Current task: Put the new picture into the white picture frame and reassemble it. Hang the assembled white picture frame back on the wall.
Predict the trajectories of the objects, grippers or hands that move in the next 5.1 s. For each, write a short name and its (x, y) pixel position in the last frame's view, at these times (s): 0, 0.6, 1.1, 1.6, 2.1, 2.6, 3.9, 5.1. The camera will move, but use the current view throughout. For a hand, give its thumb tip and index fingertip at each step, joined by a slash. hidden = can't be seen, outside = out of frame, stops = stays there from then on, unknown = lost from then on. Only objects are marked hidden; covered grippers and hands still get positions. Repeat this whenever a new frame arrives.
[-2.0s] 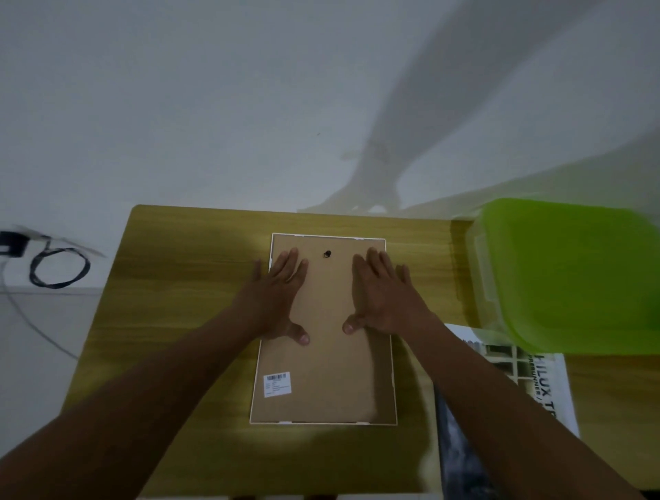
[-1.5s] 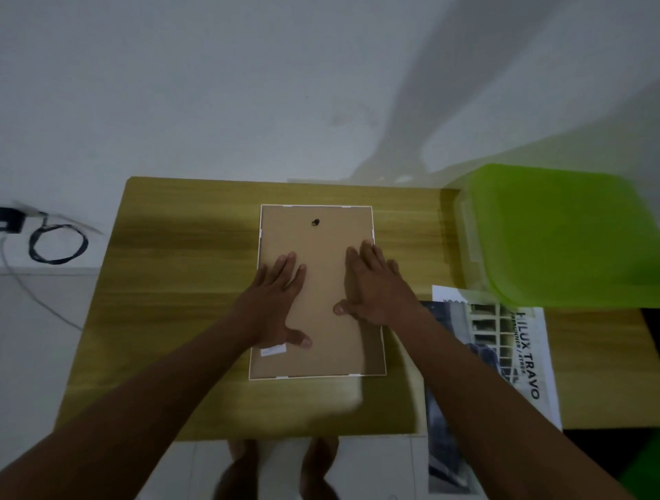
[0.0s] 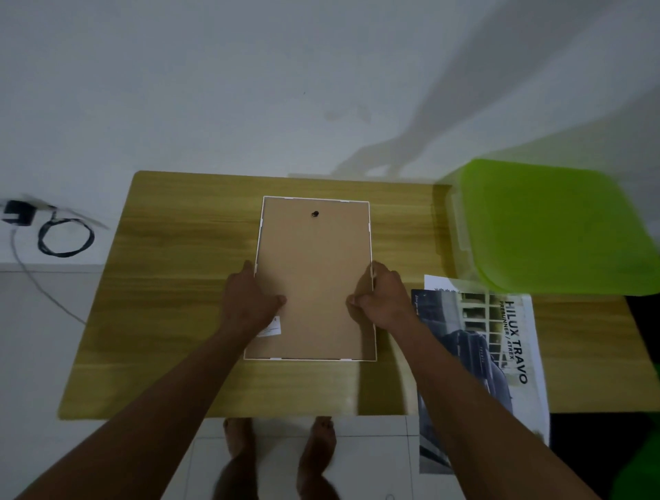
white picture frame: (313, 276) (309, 270) (318, 275) (323, 319) hidden hidden hidden hidden
left hand: (288, 298)/(265, 280) (274, 300)/(266, 258) (308, 346)/(312, 260) (212, 241)/(148, 55) unknown
right hand: (347, 299)/(365, 272) (354, 297)/(369, 262) (313, 219)/(348, 212) (494, 305)/(575, 176) unknown

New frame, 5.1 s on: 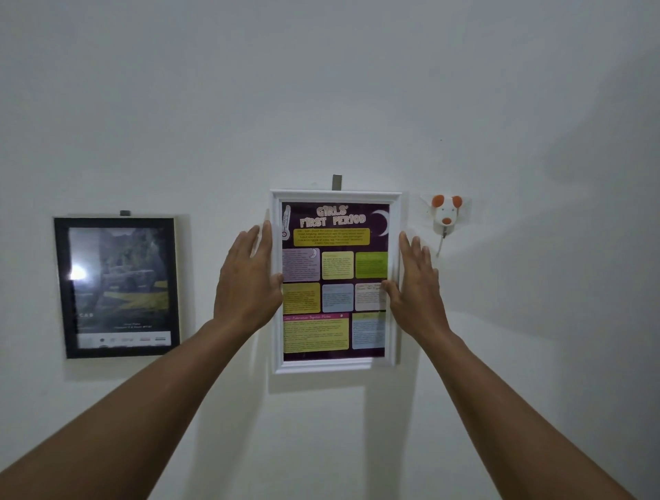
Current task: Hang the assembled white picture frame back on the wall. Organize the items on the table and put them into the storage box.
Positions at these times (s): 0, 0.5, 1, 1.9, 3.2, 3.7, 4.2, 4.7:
white picture frame: (335, 281) (335, 281) (336, 281) (331, 282) (332, 281) (332, 282) (332, 282) (350, 331)
left hand: (290, 271)/(267, 220) (288, 265)/(265, 216) (289, 269)/(266, 218) (293, 272)/(257, 222) (287, 274)/(265, 227) (288, 275)/(265, 227) (287, 273)/(264, 228) (267, 405)/(254, 379)
right hand: (384, 276)/(406, 232) (383, 279)/(407, 235) (386, 276)/(410, 234) (376, 277)/(408, 237) (387, 279)/(407, 235) (391, 274)/(410, 240) (385, 274)/(409, 238) (369, 398)/(390, 366)

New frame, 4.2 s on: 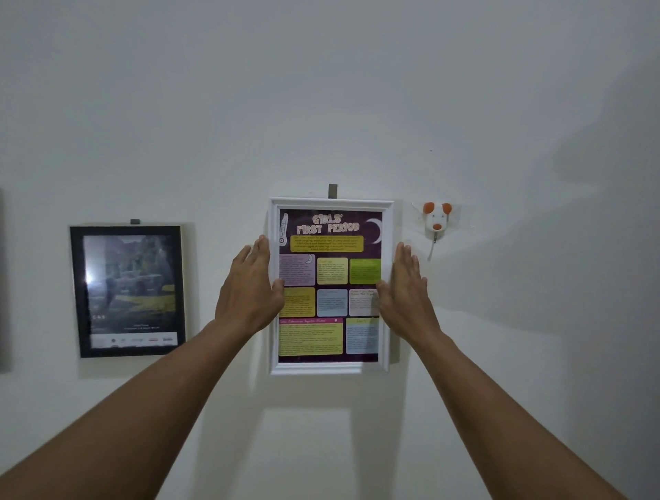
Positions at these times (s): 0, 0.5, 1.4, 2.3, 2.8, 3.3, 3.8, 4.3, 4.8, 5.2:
white picture frame: (331, 286) (348, 332) (348, 332) (348, 332) (348, 332) hidden hidden hidden hidden hidden
left hand: (286, 277)/(264, 235) (266, 399)/(255, 377) outside outside outside outside outside outside outside outside
right hand: (379, 278)/(401, 243) (362, 394)/(383, 364) outside outside outside outside outside outside outside outside

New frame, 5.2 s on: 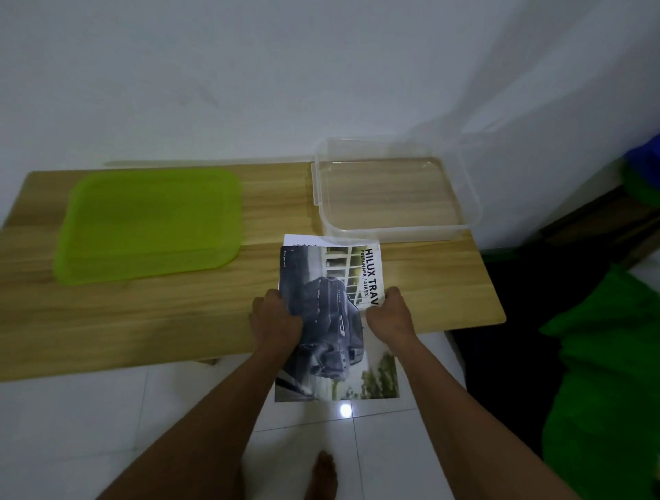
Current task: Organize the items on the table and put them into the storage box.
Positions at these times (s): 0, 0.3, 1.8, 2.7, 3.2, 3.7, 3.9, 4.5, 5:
green plastic lid: (152, 224) (152, 224) (152, 224) (152, 224) (152, 224) (152, 224) (152, 224) (156, 224) (167, 206)
Hilux car picture sheets: (333, 318) (332, 321) (411, 196) (381, 202) (384, 204) stops
left hand: (296, 320)/(283, 302) (300, 322)/(280, 300) (361, 210)/(332, 180) (362, 226)/(315, 173) (364, 225)/(319, 171) (269, 194)/(242, 180) (184, 203)/(166, 192) (84, 246)/(63, 232) (63, 220)/(73, 196)
right hand: (375, 310)/(378, 299) (377, 316)/(374, 284) (444, 165)/(430, 125) (384, 164)/(361, 153) (385, 180)/(375, 170) (309, 158)/(309, 147) (255, 184)/(262, 172) (214, 232)/(230, 217) (234, 213)/(263, 186)

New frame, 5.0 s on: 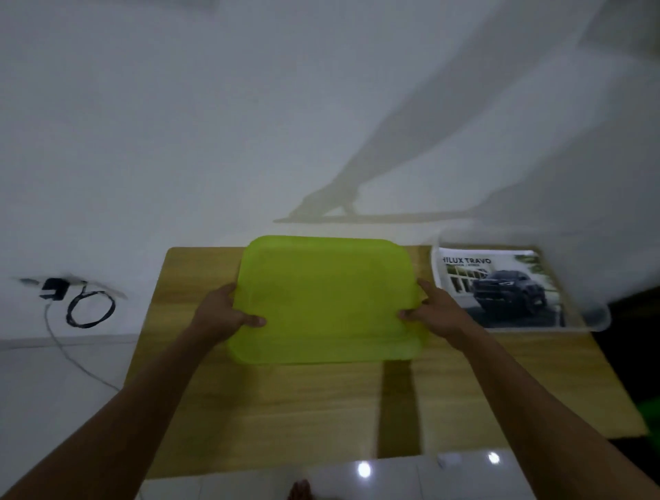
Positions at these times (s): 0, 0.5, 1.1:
green plastic lid: (330, 300) (489, 294) (534, 282)
left hand: (273, 327)/(249, 288) (452, 311)/(408, 267) (499, 297)/(469, 270)
right hand: (396, 313)/(411, 282) (571, 324)/(568, 287) (602, 298)/(599, 274)

